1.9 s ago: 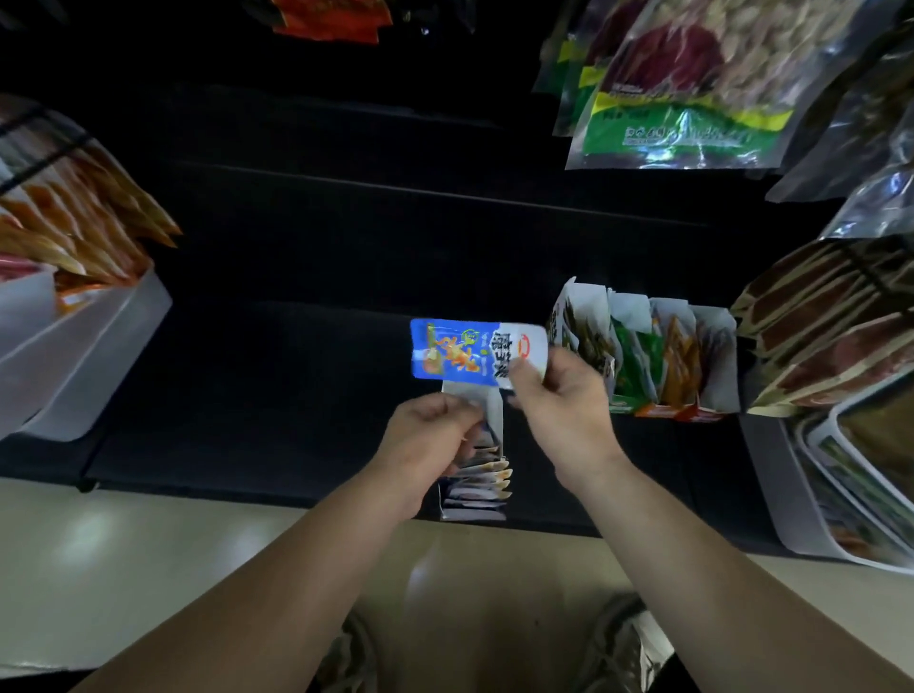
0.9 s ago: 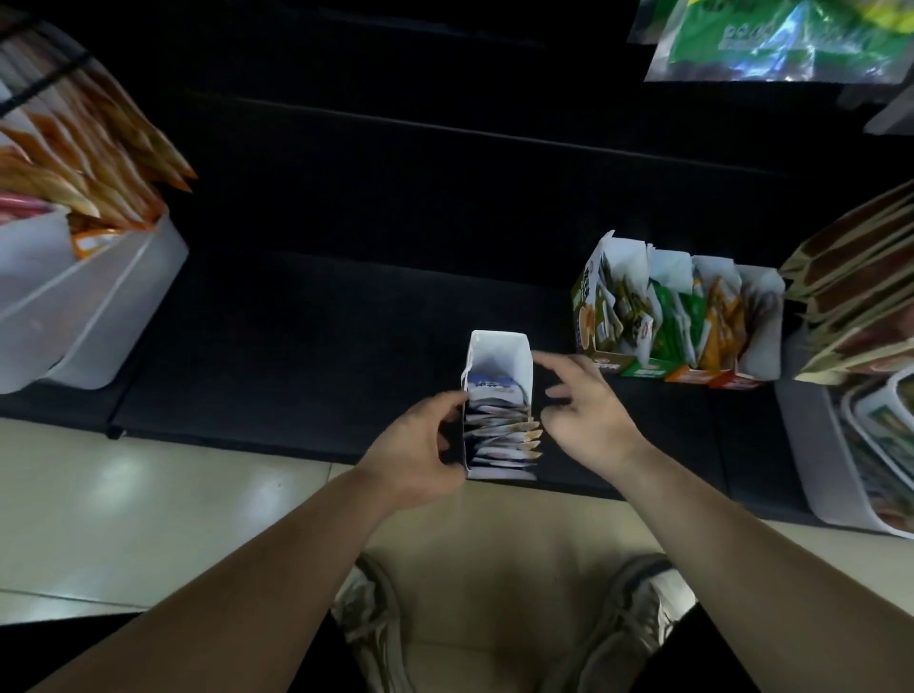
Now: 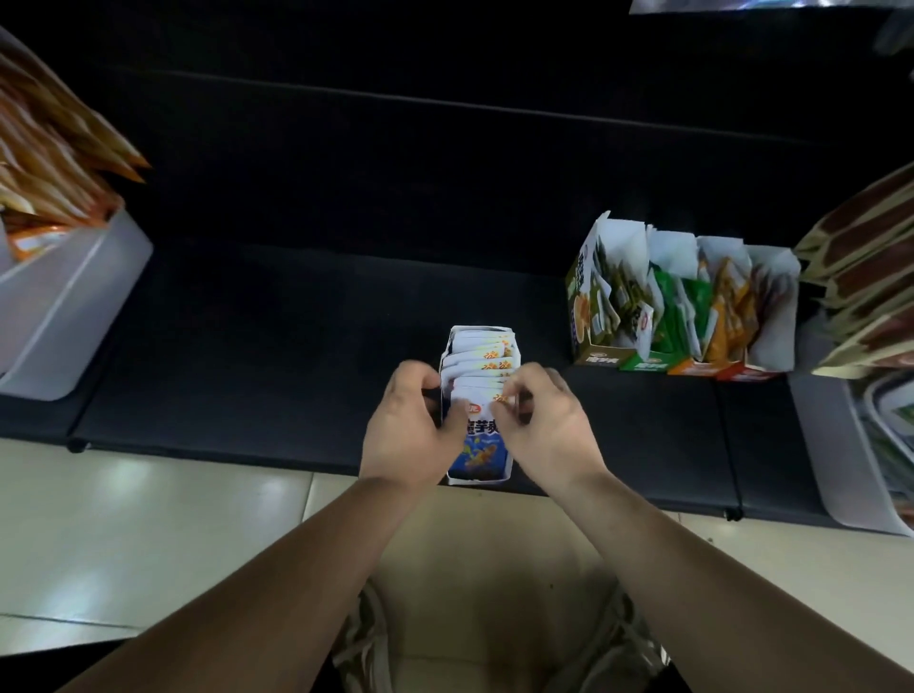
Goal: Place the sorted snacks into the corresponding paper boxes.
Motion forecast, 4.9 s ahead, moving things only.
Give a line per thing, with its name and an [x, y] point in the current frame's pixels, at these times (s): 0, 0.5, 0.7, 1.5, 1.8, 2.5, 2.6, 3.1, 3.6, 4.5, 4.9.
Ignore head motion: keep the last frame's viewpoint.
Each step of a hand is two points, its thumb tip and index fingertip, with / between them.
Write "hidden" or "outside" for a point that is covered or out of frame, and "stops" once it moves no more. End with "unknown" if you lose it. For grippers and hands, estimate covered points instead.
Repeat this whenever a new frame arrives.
blue paper box of snack packets: [478, 404] [485, 405] [481, 405] [503, 307] [511, 285] stops
brown paper box of yellow snack packets: [608, 293] [608, 293] [608, 293] [608, 293] [608, 293] [622, 287] [622, 288] [602, 377] [567, 464] [564, 457] [570, 450]
left hand: [464, 403]/[439, 390] [467, 413]/[459, 368] [455, 410]/[448, 356] [490, 332]/[493, 312] [506, 326]/[506, 299] [592, 363]/[616, 324] [602, 365]/[611, 327] [593, 453]/[581, 437] [562, 544]/[544, 552] [558, 469]/[524, 476] [544, 470]/[529, 486]
right hand: [497, 408]/[511, 397] [499, 412]/[524, 354] [496, 415]/[522, 352] [532, 362]/[515, 334] [557, 352]/[548, 321] [657, 368]/[640, 331] [655, 350]/[647, 330] [606, 426]/[634, 427] [605, 456]/[604, 508] [568, 526]/[592, 517] [607, 429]/[632, 456]

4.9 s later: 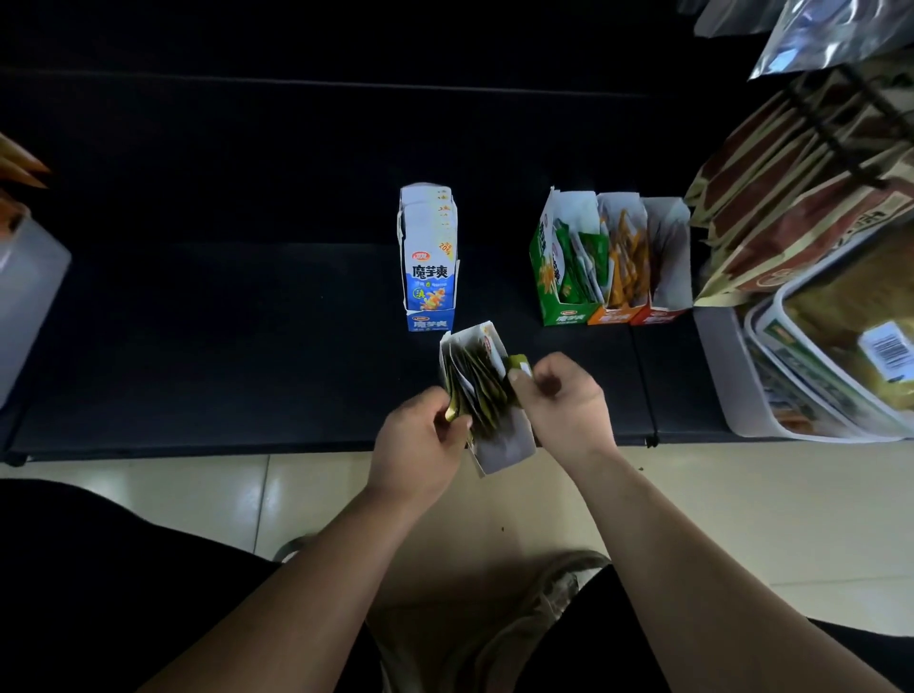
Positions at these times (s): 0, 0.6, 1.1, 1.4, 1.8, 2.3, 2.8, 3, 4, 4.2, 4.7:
yellow snack packet: [453, 389] [457, 383] [429, 382] [411, 420] [401, 439] [510, 404] [513, 422] [511, 417] [493, 401] [500, 406] [524, 387]
yellow snack packet: hidden hidden hidden hidden hidden hidden [454, 388] [445, 399] [473, 454] [475, 455] [478, 447]
left hand: [466, 419]/[448, 432] [468, 408]/[448, 420] [429, 393]/[411, 402] [387, 401]/[380, 370] [363, 414]/[368, 399] [420, 454]/[428, 433] [453, 418]/[451, 428] [427, 380]/[424, 392] [428, 434]/[434, 424] [437, 459]/[447, 418] [456, 426]/[462, 428]
right hand: [517, 374]/[538, 394] [498, 425]/[498, 389] [481, 402]/[504, 406] [481, 412]/[499, 415] [473, 439]/[490, 463] [533, 385]/[545, 393] [525, 403]/[531, 408] [523, 396]/[529, 405] [530, 389]/[522, 388] [539, 388]/[532, 388] [572, 375]/[562, 376]

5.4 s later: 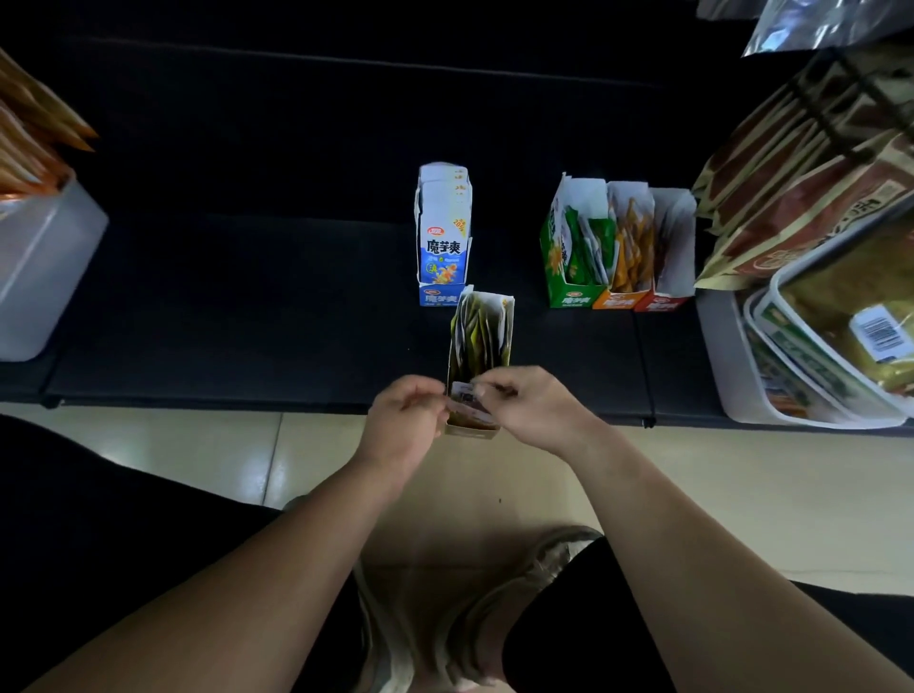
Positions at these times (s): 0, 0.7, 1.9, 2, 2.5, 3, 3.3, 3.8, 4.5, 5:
yellow snack packet: hidden hidden [438, 339] [438, 341] [464, 353] [503, 346] [506, 354] [488, 373] [486, 400] hidden
left hand: [433, 399]/[448, 389] [448, 372]/[452, 366] [410, 318]/[404, 315] [399, 317]/[394, 311] [442, 332]/[439, 331] [475, 363]/[480, 365] [470, 379]/[472, 363] [434, 385]/[446, 369] [487, 411]/[478, 407] [461, 384]/[465, 381]
right hand: [479, 387]/[468, 399] [484, 397]/[479, 390] [478, 386]/[484, 365] [472, 391]/[484, 370] [474, 389]/[493, 372] [511, 374]/[501, 360] [514, 368]/[499, 352] [512, 365]/[505, 362] [508, 389]/[498, 380] [515, 341]/[514, 353]

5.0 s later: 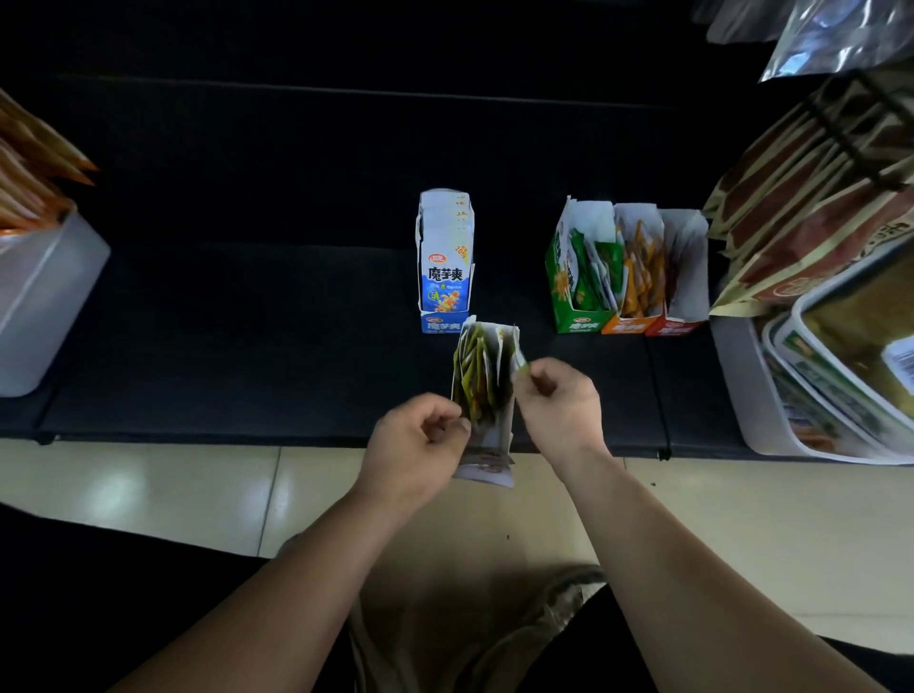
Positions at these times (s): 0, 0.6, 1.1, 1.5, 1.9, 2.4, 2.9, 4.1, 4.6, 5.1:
yellow snack packet: [516, 369] [541, 362] [477, 398] [483, 428] hidden hidden hidden hidden hidden hidden
yellow snack packet: hidden hidden hidden hidden hidden [467, 362] [456, 375] [482, 431] hidden hidden
yellow snack packet: hidden hidden hidden hidden hidden hidden hidden hidden [495, 374] [535, 355]
left hand: [463, 422]/[467, 419] [489, 396]/[498, 360] [460, 374]/[467, 378] [447, 424]/[480, 428] [450, 415]/[461, 410] [460, 385]/[453, 403] [415, 368]/[415, 366] [443, 426]/[477, 409] [466, 437]/[480, 429] [471, 441]/[486, 424]
right hand: [519, 375]/[519, 388] [601, 336]/[586, 345] [519, 406]/[497, 382] [517, 417]/[496, 404] [511, 426]/[492, 425] [508, 423]/[494, 417] [493, 401]/[496, 421] [496, 429]/[490, 440] [494, 353]/[496, 365] [582, 338]/[566, 355]

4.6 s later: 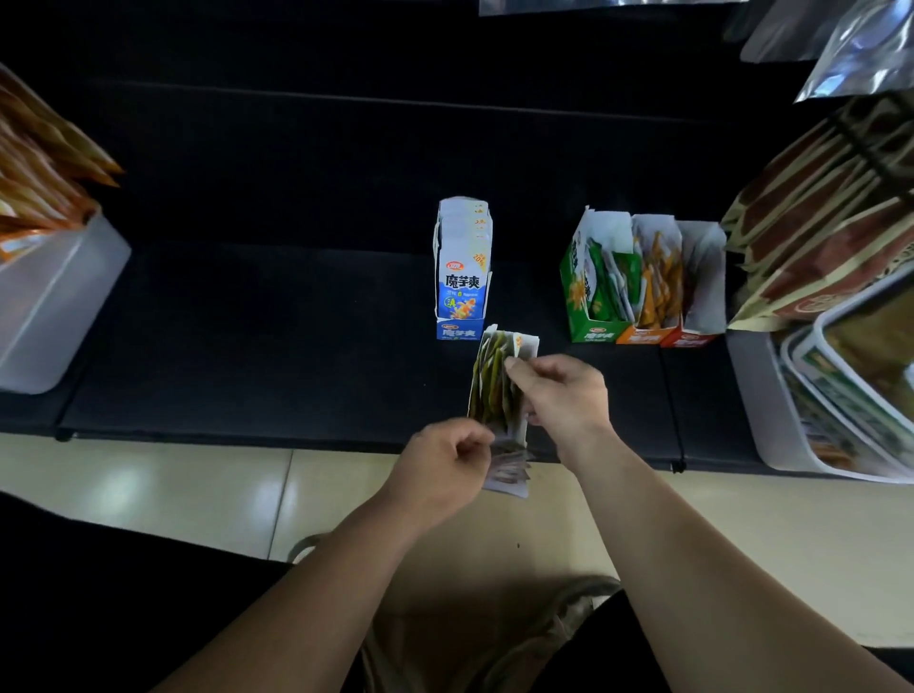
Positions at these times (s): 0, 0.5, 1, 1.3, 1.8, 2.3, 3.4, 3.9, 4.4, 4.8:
yellow snack packet: [514, 383] [556, 365] [526, 385] [513, 390] [505, 436] hidden hidden hidden hidden hidden
yellow snack packet: hidden hidden hidden hidden hidden [498, 385] [504, 379] [551, 336] [506, 416] [502, 443]
left hand: [484, 445]/[498, 437] [489, 449]/[504, 432] [513, 428]/[515, 405] [478, 409]/[491, 411] [467, 431]/[482, 413] [487, 438]/[501, 431] [490, 397]/[505, 405] [488, 405]/[501, 410] [475, 441]/[479, 412] [471, 433]/[498, 434]
right hand: [513, 362]/[515, 374] [604, 350]/[588, 367] [553, 358]/[558, 381] [542, 377]/[551, 356] [517, 440]/[515, 446] [486, 398]/[506, 408] [546, 437]/[512, 382] [592, 345]/[579, 333] [534, 405]/[518, 407] [514, 424]/[497, 427]

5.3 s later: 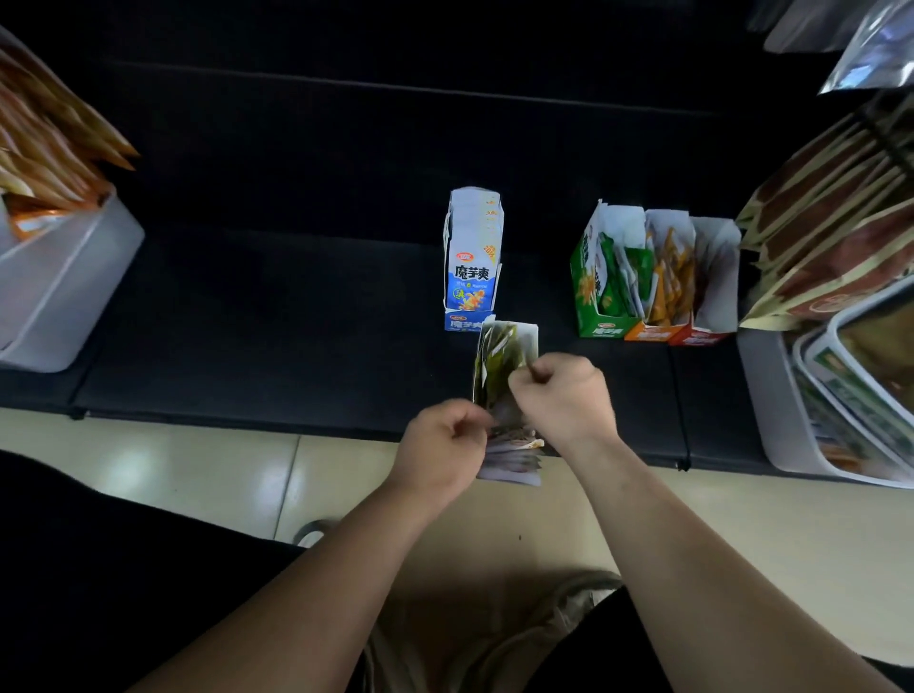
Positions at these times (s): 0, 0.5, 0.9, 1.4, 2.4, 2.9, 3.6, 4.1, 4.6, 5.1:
yellow snack packet: [511, 370] [506, 402] [500, 368] [519, 380] hidden hidden hidden hidden hidden hidden
yellow snack packet: hidden hidden hidden hidden [507, 367] [503, 373] [527, 354] [517, 380] [512, 419] hidden
left hand: [476, 428]/[498, 424] [483, 401]/[495, 409] [440, 385]/[460, 385] [463, 410]/[480, 388] [499, 429]/[514, 426] [472, 419]/[493, 413] [513, 386]/[508, 398] [448, 383]/[458, 369] [475, 377]/[483, 380] [490, 374]/[491, 400]
right hand: [522, 373]/[530, 398] [530, 392]/[528, 399] [517, 376]/[521, 385] [534, 385]/[527, 370] [536, 396]/[526, 390] [516, 367]/[506, 345] [566, 357]/[583, 304] [535, 383]/[532, 375] [532, 411]/[515, 409] [527, 389]/[520, 403]

